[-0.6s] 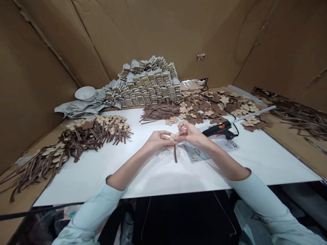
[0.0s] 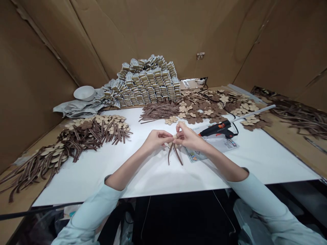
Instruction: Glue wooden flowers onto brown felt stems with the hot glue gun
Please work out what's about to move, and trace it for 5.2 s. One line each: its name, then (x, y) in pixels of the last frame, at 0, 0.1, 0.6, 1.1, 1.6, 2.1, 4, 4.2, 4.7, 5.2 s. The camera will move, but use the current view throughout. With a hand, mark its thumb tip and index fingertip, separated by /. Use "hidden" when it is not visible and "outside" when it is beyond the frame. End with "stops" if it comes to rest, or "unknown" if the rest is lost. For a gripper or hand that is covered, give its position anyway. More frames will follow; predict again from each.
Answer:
wooden flower with brown felt stem: (173, 142) (173, 140) (173, 139) (170, 135) (170, 132) (169, 129) (180, 129) stops
black and orange hot glue gun: (218, 129) (218, 129) (218, 129) (218, 129) (218, 129) (218, 129) hidden (228, 116) (211, 115) (208, 116)
left hand: (176, 140)/(173, 138) (175, 137)/(172, 136) (177, 136)/(174, 135) (174, 133)/(170, 131) (173, 131)/(168, 131) (171, 130)/(167, 126) (178, 132)/(178, 128) (180, 131)/(179, 128) stops
right hand: (175, 141)/(178, 133) (173, 137)/(177, 131) (173, 138)/(176, 130) (175, 138)/(175, 127) (172, 138)/(174, 129) (171, 141)/(171, 135) unknown

